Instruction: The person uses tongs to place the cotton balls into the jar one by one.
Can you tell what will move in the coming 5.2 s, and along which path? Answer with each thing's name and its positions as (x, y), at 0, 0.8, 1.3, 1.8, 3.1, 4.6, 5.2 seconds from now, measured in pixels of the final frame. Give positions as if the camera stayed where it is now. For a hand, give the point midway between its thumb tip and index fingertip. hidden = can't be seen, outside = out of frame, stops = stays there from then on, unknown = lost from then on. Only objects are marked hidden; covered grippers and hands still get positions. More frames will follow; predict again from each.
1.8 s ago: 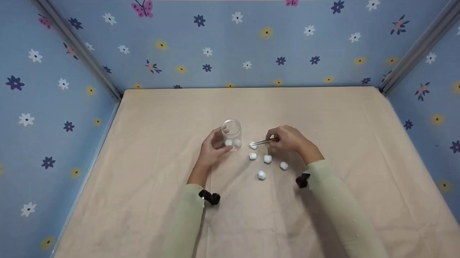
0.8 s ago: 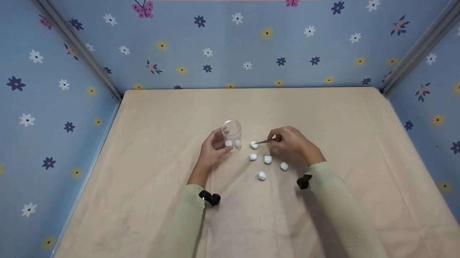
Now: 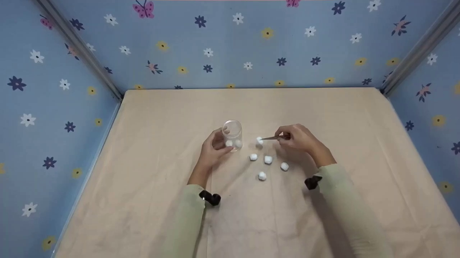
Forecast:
metal tweezers: (275, 138) (278, 130) (278, 126) (276, 123) (261, 119) (249, 121) (250, 122)
white cotton ball: (259, 140) (261, 132) (261, 127) (258, 124) (243, 120) hidden hidden
right hand: (272, 136) (275, 128) (275, 124) (273, 121) (259, 117) (246, 119) (248, 120)

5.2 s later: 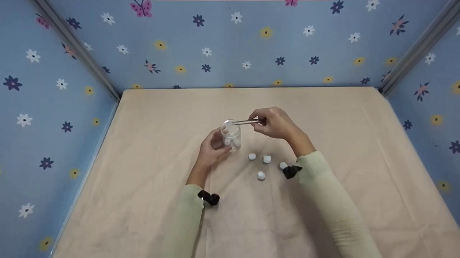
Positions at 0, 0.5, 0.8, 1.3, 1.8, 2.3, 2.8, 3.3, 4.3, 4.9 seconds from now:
metal tweezers: (249, 122) (253, 123) (255, 126) (261, 132) (267, 137) (270, 140) (269, 144) (267, 147) (265, 153) (266, 153)
right hand: (246, 120) (250, 121) (252, 124) (259, 130) (265, 134) (267, 137) (266, 141) (263, 145) (264, 151) (264, 151)

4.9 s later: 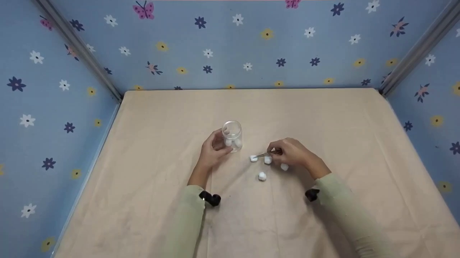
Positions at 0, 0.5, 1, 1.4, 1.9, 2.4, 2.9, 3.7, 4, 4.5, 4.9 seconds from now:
metal tweezers: (267, 154) (267, 153) (270, 148) (271, 142) (273, 133) (273, 130) (271, 125) (263, 120) (260, 120) (253, 120) (250, 122)
white cotton ball: (254, 158) (254, 157) (255, 151) (255, 145) (257, 136) (255, 132) (253, 126) (245, 123) (241, 121) (234, 122) (232, 124)
right hand: (265, 152) (265, 152) (268, 146) (269, 140) (270, 132) (270, 128) (269, 123) (260, 119) (257, 118) (250, 119) (247, 120)

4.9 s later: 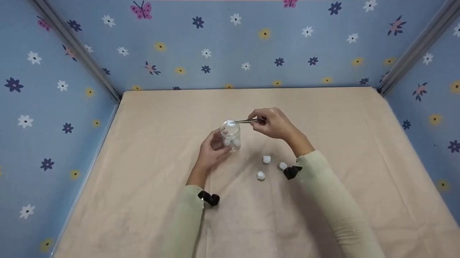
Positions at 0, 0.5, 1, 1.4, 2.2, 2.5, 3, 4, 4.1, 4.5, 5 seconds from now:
metal tweezers: (249, 121) (248, 122) (249, 122) (253, 123) (264, 135) (265, 141) (270, 148) (273, 165) (272, 166) (274, 169) (274, 170)
white cotton ball: (231, 123) (233, 145) hidden hidden hidden hidden hidden hidden hidden hidden hidden
right hand: (246, 119) (246, 120) (247, 120) (251, 122) (261, 133) (263, 139) (267, 146) (271, 162) (271, 163) (272, 167) (273, 168)

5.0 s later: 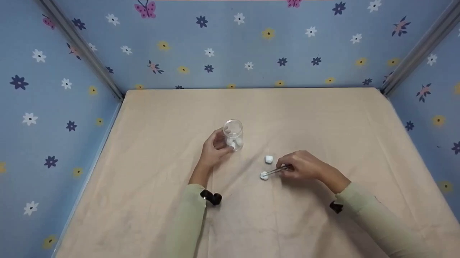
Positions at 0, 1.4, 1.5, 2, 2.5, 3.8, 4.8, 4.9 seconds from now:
metal tweezers: (277, 170) (279, 160) (279, 159) (278, 151) (277, 146) (267, 126) (254, 119) (253, 119)
white cotton ball: (264, 176) (264, 165) (264, 164) (262, 155) (261, 150) (250, 128) (237, 121) (235, 122)
right hand: (275, 168) (277, 158) (277, 157) (277, 150) (274, 144) (264, 124) (251, 117) (249, 118)

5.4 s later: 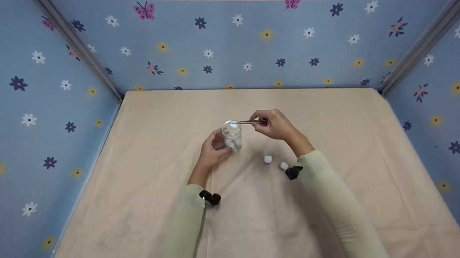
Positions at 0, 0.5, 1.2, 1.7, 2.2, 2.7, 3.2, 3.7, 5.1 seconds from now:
metal tweezers: (250, 122) (249, 124) (250, 125) (256, 127) (263, 131) (269, 138) (274, 145) (280, 147) (282, 155)
right hand: (247, 120) (247, 122) (248, 123) (253, 124) (260, 129) (266, 135) (271, 142) (278, 144) (279, 153)

